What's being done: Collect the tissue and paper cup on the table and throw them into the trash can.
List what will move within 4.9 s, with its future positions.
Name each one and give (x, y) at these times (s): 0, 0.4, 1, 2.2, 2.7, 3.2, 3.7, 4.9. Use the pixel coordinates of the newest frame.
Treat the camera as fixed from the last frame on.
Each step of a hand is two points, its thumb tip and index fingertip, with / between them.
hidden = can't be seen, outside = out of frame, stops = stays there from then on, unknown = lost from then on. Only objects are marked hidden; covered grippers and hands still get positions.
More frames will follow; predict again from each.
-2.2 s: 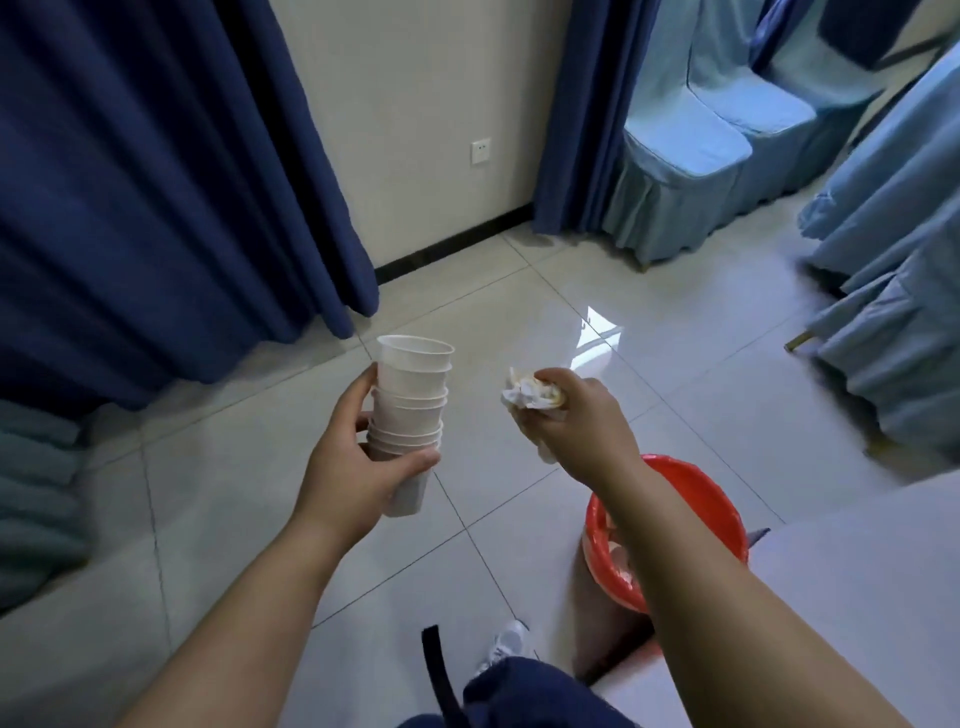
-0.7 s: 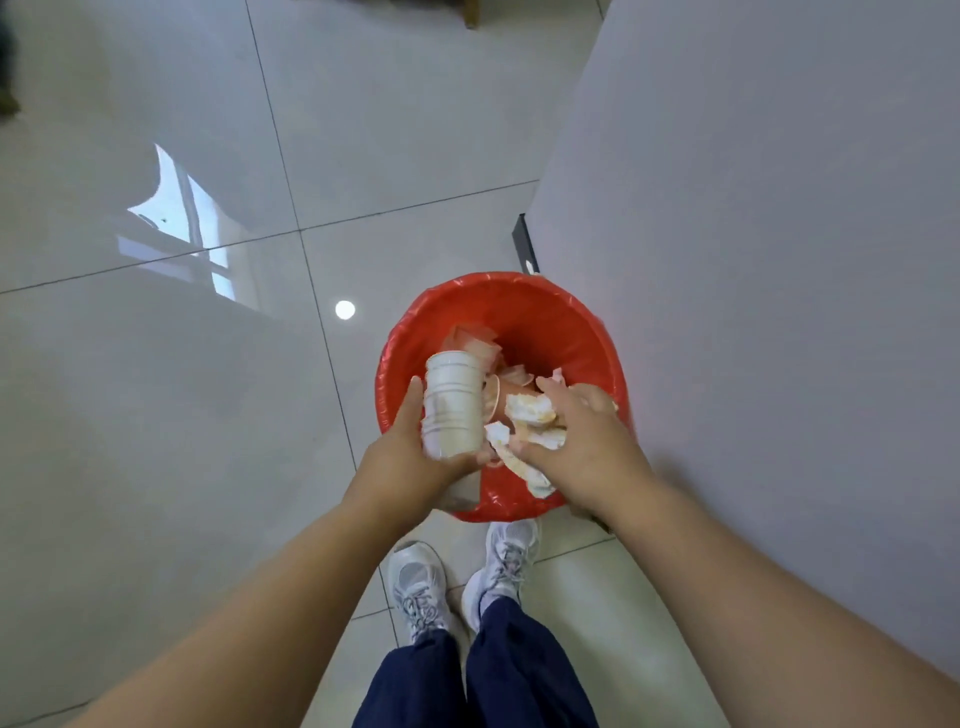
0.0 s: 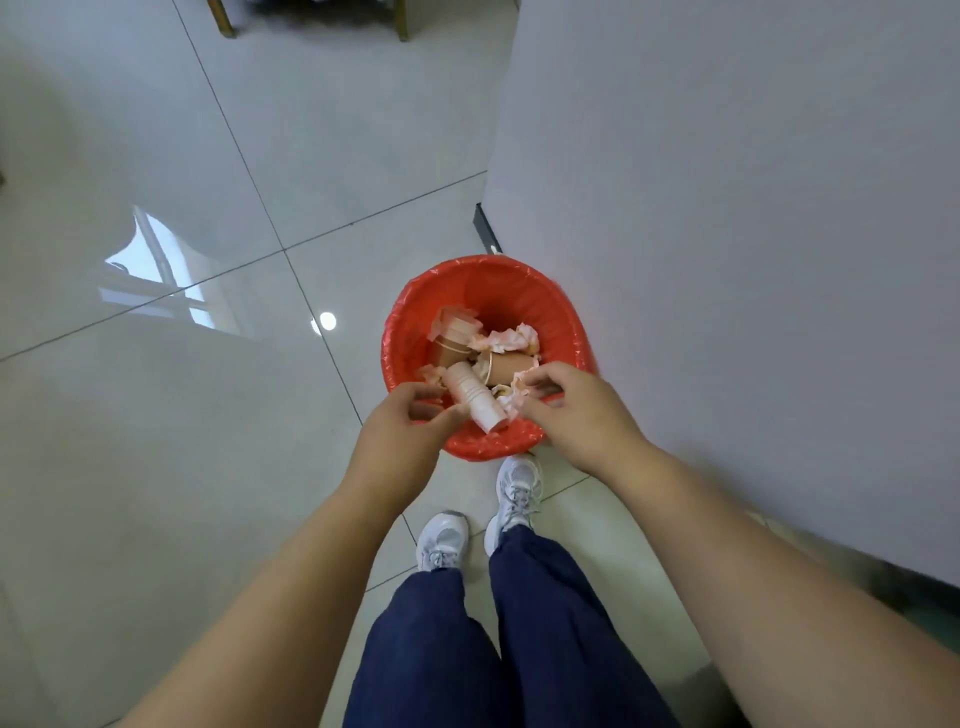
left hand: (465, 398)/(446, 385) (561, 553)/(544, 521) unknown
right hand: (513, 393)/(514, 378) (650, 572)/(652, 550) outside unknown

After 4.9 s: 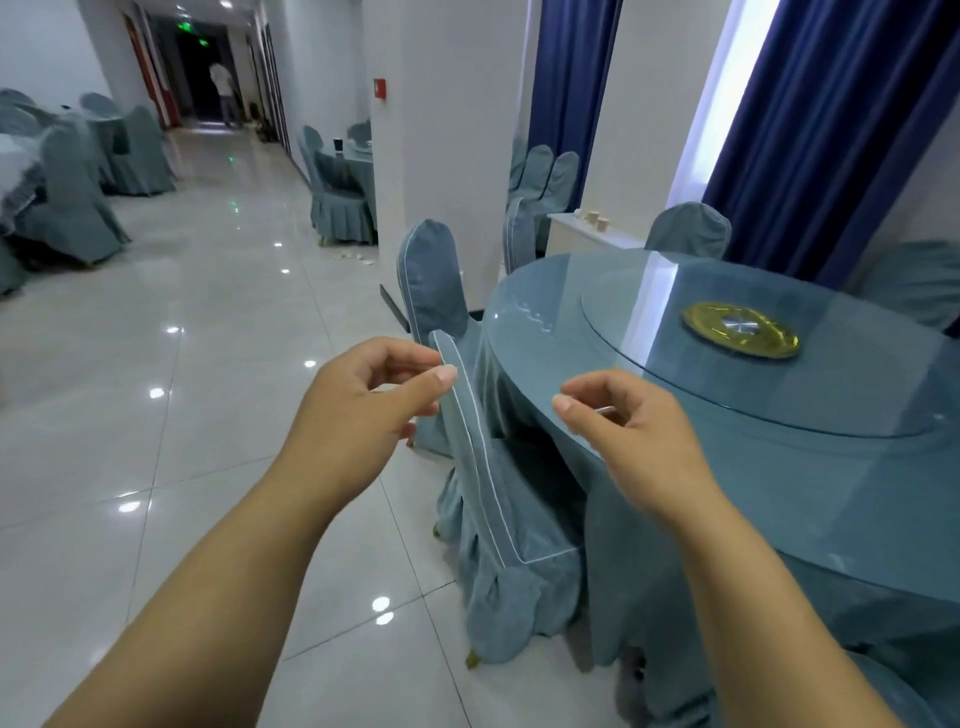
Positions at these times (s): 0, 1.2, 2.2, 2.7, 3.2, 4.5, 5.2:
left hand: (446, 366)/(444, 358) (201, 154)/(201, 155) (199, 132)/(199, 131) (223, 122)/(224, 122) (246, 114)/(246, 115) (297, 114)/(297, 115) (330, 120)/(331, 121)
right hand: (556, 398)/(559, 399) (242, 172)/(247, 172) (232, 143)/(236, 144) (249, 133)/(251, 133) (266, 120)/(268, 122) (313, 119)/(314, 119) (341, 124)/(341, 125)

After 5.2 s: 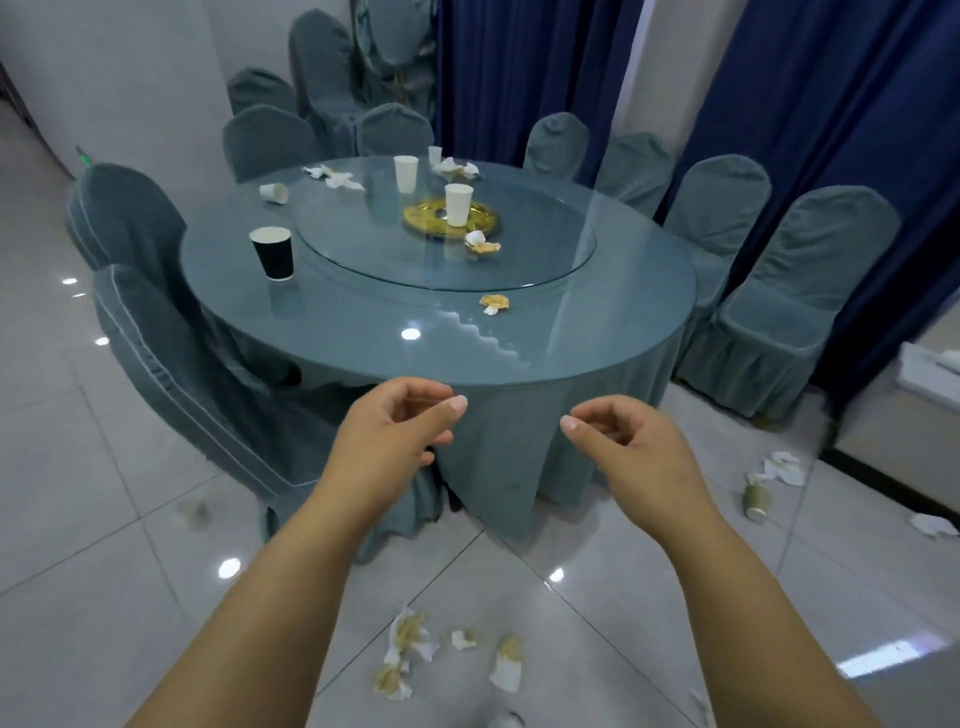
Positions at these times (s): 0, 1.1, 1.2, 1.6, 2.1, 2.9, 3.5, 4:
crumpled brown-stained tissue: (494, 303) (494, 303) (494, 303) (490, 304) (497, 315) (482, 277) (473, 252) (479, 216)
crumpled white and brown tissue: (480, 243) (480, 243) (480, 243) (480, 243) (480, 243) (475, 240) (474, 252) (478, 217)
left hand: (460, 398)/(453, 393) (462, 267)/(460, 264) (459, 265)/(456, 261) (467, 267)/(465, 264) (482, 259)/(481, 256) (470, 209)/(463, 212) (464, 224)/(461, 223) (460, 208)/(454, 210)
right hand: (566, 417)/(568, 419) (498, 301)/(501, 291) (491, 303)/(492, 289) (495, 312)/(490, 294) (514, 315)/(501, 309) (482, 233)/(481, 230) (478, 249)/(475, 244) (480, 215)/(481, 211)

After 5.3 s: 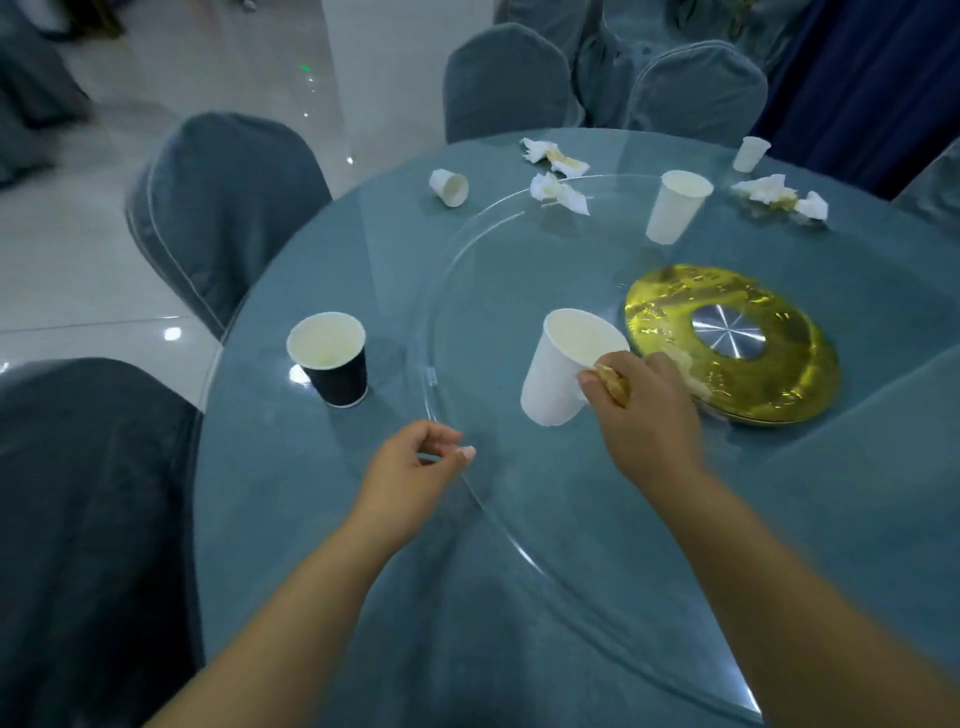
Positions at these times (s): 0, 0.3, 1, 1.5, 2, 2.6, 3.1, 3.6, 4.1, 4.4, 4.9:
crumpled brown-stained tissue: (612, 384) (501, 363) (454, 314) (422, 416) (436, 679) outside outside outside outside (25, 61) (228, 34)
tall white paper cup: (569, 366) (469, 350) (417, 298) (373, 382) (259, 586) outside outside outside outside (4, 11) (203, 4)
black paper cup: (331, 360) (331, 360) (357, 362) (348, 424) (243, 612) outside outside outside outside outside (193, 23)
left hand: (471, 446)/(460, 442) (346, 401)/(303, 378) (368, 386)/(332, 338) (368, 478)/(334, 392) outside/(117, 554) outside outside outside outside outside (156, 6)/outside
right hand: (587, 372)/(593, 371) (473, 352)/(483, 352) (421, 303)/(429, 308) (374, 407)/(388, 427) (366, 654)/(391, 615) outside outside outside outside (16, 51)/(45, 46) (234, 40)/(229, 21)

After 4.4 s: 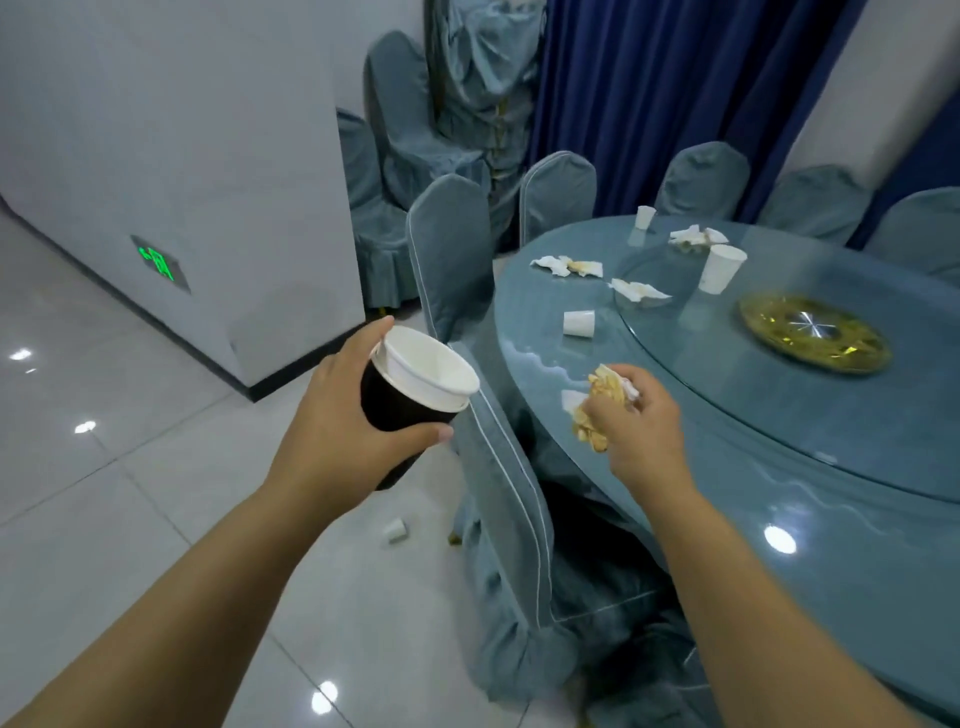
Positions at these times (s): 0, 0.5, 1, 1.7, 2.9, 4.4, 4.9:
crumpled brown-stained tissue: (598, 405) (533, 280) (495, 239) (532, 237) (618, 281) (641, 253) (713, 272)
tall white paper cup: (427, 369) (403, 248) (399, 197) (456, 182) (561, 210) (627, 200) (730, 175)
black paper cup: (401, 408) (388, 277) (389, 219) (447, 202) (547, 228) (614, 222) (718, 200)
long stained white tissue: (567, 266) (567, 266) (567, 266) (567, 266) (567, 266) (636, 253) (708, 271)
left hand: (452, 432)/(397, 321) (408, 283)/(391, 216) (394, 220)/(395, 171) (446, 197)/(459, 162) (554, 219)/(563, 197) (616, 208)/(631, 189) (721, 191)/(725, 166)
right hand: (582, 401)/(588, 378) (513, 283)/(520, 268) (489, 222)/(494, 231) (528, 229)/(531, 235) (611, 277)/(623, 283) (630, 254)/(644, 253) (702, 271)/(714, 273)

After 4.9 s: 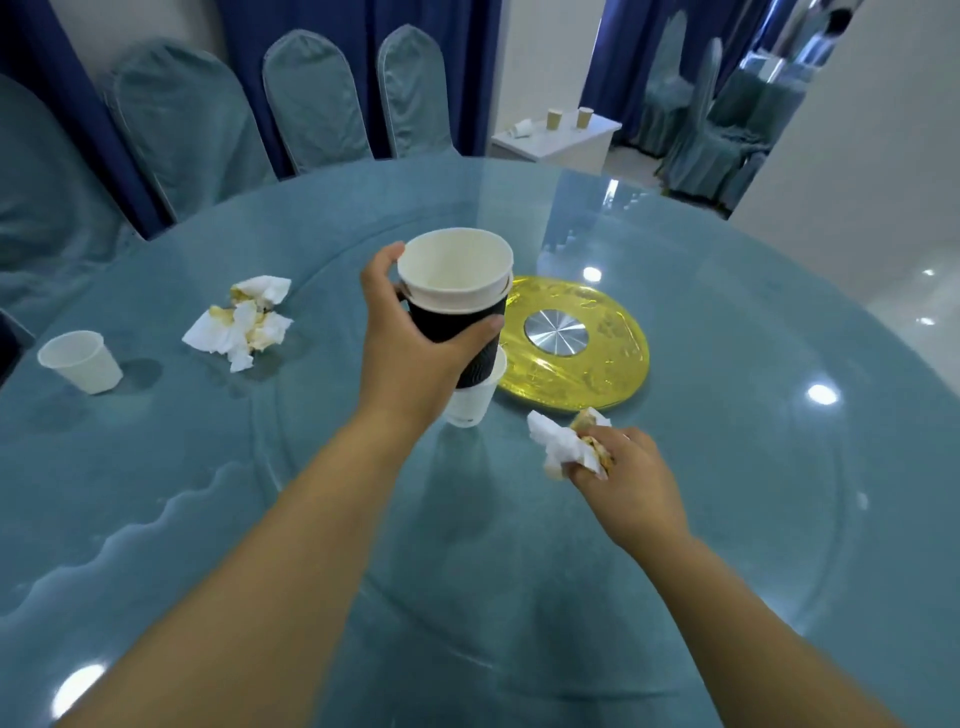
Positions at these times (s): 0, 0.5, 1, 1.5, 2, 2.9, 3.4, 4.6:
crumpled brown-stained tissue: (579, 443) (572, 450) (575, 495) (513, 632) outside outside outside outside
tall white paper cup: (456, 267) (475, 342) (434, 414) (296, 641) (285, 715) (285, 715) (285, 715) (301, 661)
black paper cup: (456, 326) (468, 384) (435, 458) (308, 687) outside stops
white paper cup with small print: (473, 395) (478, 409) (452, 477) (343, 694) outside stops
small white paper cup: outside outside outside outside outside outside outside (310, 658)
long stained white tissue: (557, 441) (552, 449) (556, 491) (489, 621) outside outside outside (436, 710)
left hand: (498, 324)/(413, 251) (504, 380)/(447, 324) (467, 461)/(405, 398) (344, 708)/(252, 635) outside/(201, 711) outside outside outside/(238, 652)
right hand: (568, 459)/(569, 437) (563, 466)/(561, 445) (568, 509)/(568, 488) (494, 659)/(503, 644) outside outside outside outside

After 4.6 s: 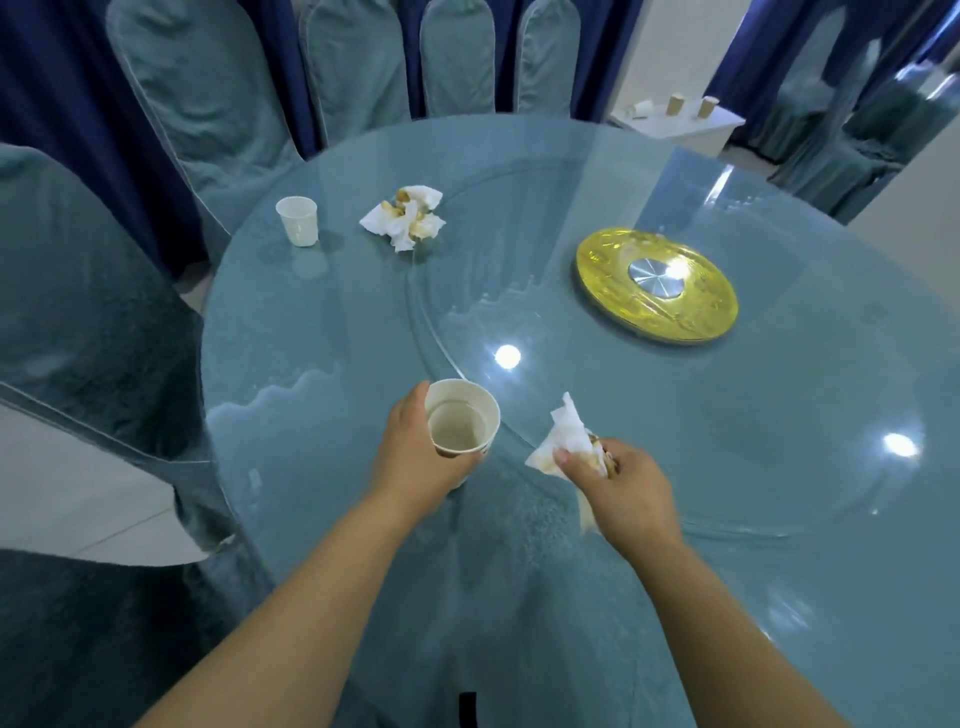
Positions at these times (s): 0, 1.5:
crumpled brown-stained tissue: (578, 450) (411, 222)
tall white paper cup: (459, 417) (375, 358)
small white paper cup: (458, 426) (372, 363)
long stained white tissue: (562, 440) (397, 223)
left hand: (487, 451)/(436, 385) (326, 223)/(295, 191)
right hand: (563, 451)/(589, 486) (403, 234)/(412, 219)

